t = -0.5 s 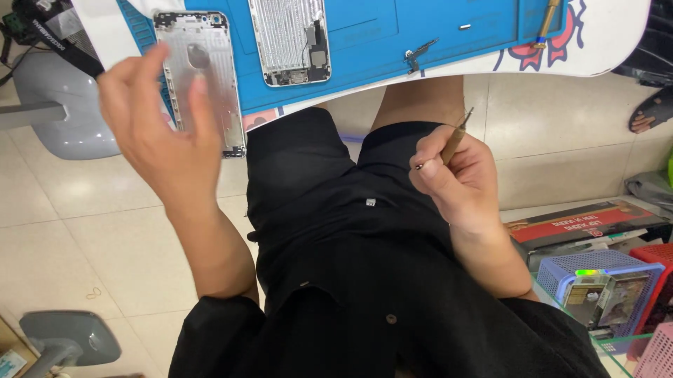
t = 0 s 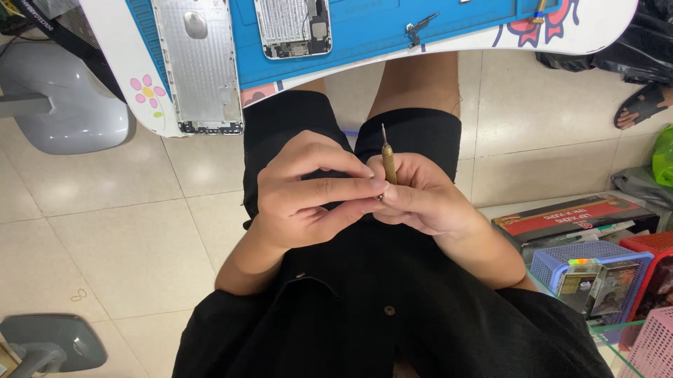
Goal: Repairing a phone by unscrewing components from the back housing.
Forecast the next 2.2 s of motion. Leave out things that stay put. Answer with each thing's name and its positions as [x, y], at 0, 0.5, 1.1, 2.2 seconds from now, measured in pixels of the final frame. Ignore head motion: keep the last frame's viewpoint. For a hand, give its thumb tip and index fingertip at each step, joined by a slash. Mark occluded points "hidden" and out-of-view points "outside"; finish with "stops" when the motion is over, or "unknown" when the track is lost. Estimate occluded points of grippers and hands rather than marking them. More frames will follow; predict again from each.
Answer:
small brass-handled screwdriver: [389, 164] [388, 178] [400, 202] [397, 179]
tiny metal phone component: [380, 196] hidden hidden [364, 201]
left hand: [380, 202]/[377, 178] [378, 225]/[377, 215] [383, 246]/[373, 241] [372, 211]/[354, 199]
right hand: [390, 189]/[384, 195] [382, 211]/[380, 209] [381, 226]/[377, 227] [371, 195]/[370, 195]

